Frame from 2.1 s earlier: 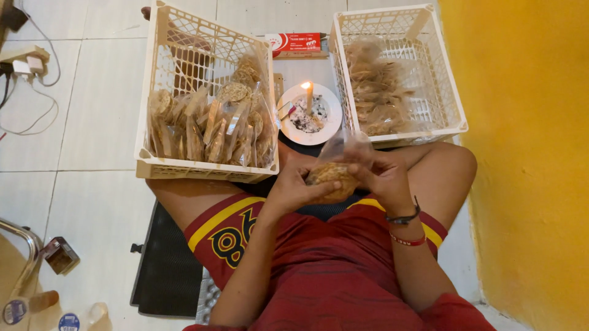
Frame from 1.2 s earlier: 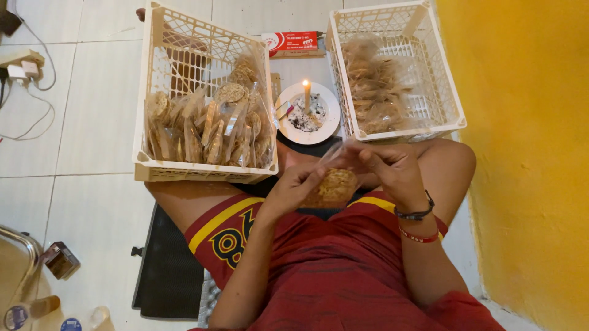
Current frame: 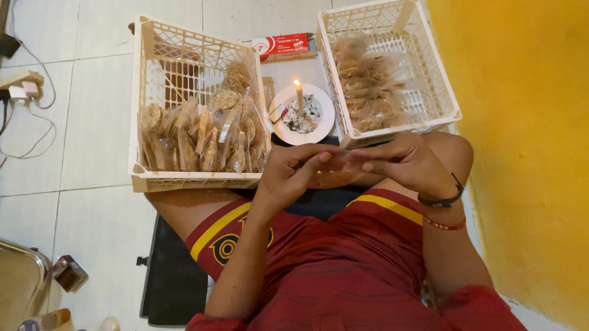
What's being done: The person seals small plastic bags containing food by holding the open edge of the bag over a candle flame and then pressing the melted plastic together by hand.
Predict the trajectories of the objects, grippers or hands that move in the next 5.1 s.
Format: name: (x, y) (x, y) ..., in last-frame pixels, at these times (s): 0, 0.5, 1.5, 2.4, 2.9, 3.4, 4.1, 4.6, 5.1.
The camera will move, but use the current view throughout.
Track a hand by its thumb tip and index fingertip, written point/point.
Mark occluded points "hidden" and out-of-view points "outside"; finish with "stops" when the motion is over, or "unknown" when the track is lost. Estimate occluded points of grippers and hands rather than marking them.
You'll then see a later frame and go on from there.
small clear plastic bag with round cracker: (337, 171) (350, 176) (352, 195) (342, 182) (344, 174) (341, 168) (325, 169) (326, 167) (320, 163)
left hand: (326, 151)/(340, 147) (333, 168)/(343, 155) (326, 195)/(342, 184) (326, 179)/(331, 164) (331, 179)/(334, 153) (333, 159)/(344, 157) (320, 153)/(330, 155) (316, 151)/(325, 151) (310, 146)/(322, 147)
right hand: (362, 168)/(355, 149) (364, 163)/(355, 149) (388, 189)/(374, 182) (365, 178)/(350, 155) (365, 168)/(350, 143) (370, 161)/(355, 133) (346, 159)/(336, 148) (352, 150)/(343, 138) (344, 147)/(339, 131)

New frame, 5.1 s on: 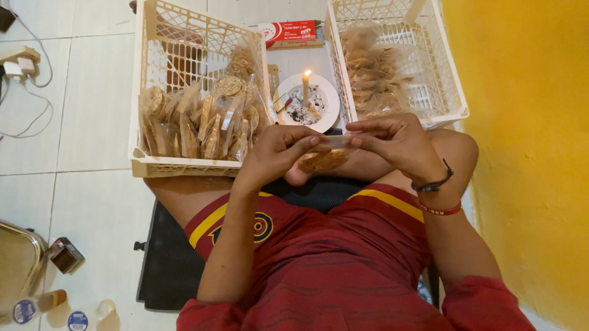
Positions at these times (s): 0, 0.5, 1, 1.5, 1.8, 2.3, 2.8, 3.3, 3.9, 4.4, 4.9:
small clear plastic bag with round cracker: (326, 155) (324, 153) (328, 159) (344, 157) (344, 157) (327, 161) (326, 159) (332, 154) (334, 154) (329, 158) (331, 158)
left hand: (317, 137)/(329, 139) (311, 138)/(323, 135) (306, 148)/(320, 142) (337, 156)/(342, 142) (336, 150)/(342, 147) (327, 152)/(335, 147) (313, 148)/(324, 142) (314, 145)/(322, 138) (297, 153)/(320, 131) (297, 148)/(315, 135) (322, 150)/(317, 132)
right hand: (351, 140)/(347, 124) (355, 145)/(348, 131) (363, 150)/(353, 135) (363, 147)/(353, 130) (364, 150)/(355, 129) (343, 147)/(334, 142) (350, 149)/(340, 143) (357, 143)/(345, 137) (362, 142)/(350, 137) (360, 145)/(348, 138) (359, 147)/(347, 139)

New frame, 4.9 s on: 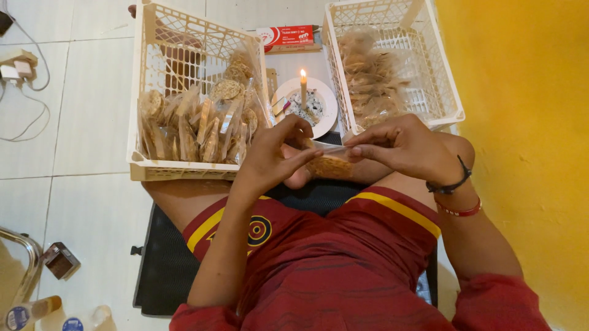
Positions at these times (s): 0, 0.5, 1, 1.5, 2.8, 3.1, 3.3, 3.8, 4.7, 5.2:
small clear plastic bag with round cracker: (329, 161) (331, 158) (322, 151) (316, 158) (326, 166) (326, 170) (326, 168) (329, 172) (328, 177) (335, 176)
left hand: (321, 153)/(316, 136) (311, 146)/(318, 139) (308, 137)/(318, 128) (298, 142)/(308, 134) (311, 157)/(313, 154) (311, 160)/(313, 150) (311, 161)/(312, 148) (318, 170)/(326, 155) (297, 163)/(319, 169) (331, 166)/(324, 173)
right hand: (358, 150)/(346, 143) (357, 148)/(345, 139) (352, 136)/(337, 104) (344, 144)/(328, 133) (365, 149)/(345, 147) (361, 157)/(343, 138) (360, 156)/(344, 139) (357, 155)/(337, 144) (359, 155)/(347, 155) (354, 159)/(347, 163)

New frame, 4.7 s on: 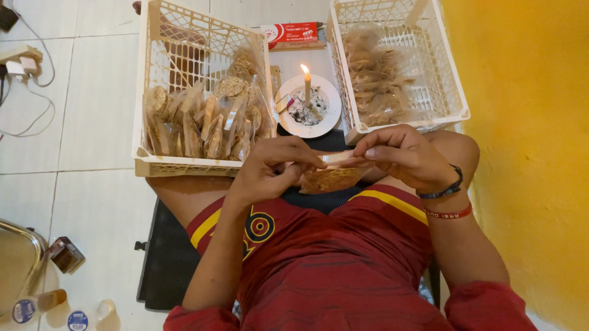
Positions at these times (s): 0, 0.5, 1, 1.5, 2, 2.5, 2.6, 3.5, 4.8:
small clear plastic bag with round cracker: (333, 174) (340, 173) (337, 175) (341, 165) (356, 166) (339, 181) (336, 178) (335, 173) (334, 171)
left hand: (303, 160)/(325, 166) (336, 164)/(329, 170) (330, 170)/(326, 171) (336, 159)/(326, 157) (345, 169)/(344, 165) (337, 175)/(330, 172) (342, 175)/(330, 171) (324, 171)/(340, 154) (323, 162)/(334, 158)
right hand: (364, 152)/(352, 152) (359, 156)/(353, 160) (356, 156)/(339, 148) (359, 150)/(343, 138) (373, 175)/(347, 139) (350, 172)/(341, 174) (347, 175)/(336, 174) (353, 165)/(341, 161) (341, 161)/(339, 158)

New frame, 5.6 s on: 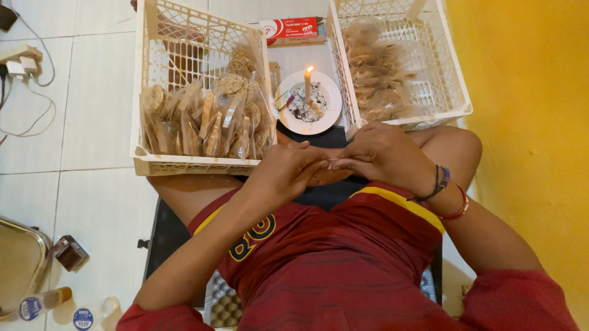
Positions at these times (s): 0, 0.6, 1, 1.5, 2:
small clear plastic bag with round cracker: (329, 173) (329, 179) (333, 176) (335, 187) (330, 175)
left hand: (322, 163)/(330, 158) (323, 179)/(332, 170) (320, 181)/(327, 176) (316, 188)/(323, 186) (337, 190)/(328, 147)
right hand: (337, 163)/(338, 159) (333, 178)/(322, 172) (339, 174)/(333, 175) (349, 178)/(346, 181) (352, 165)/(347, 169)

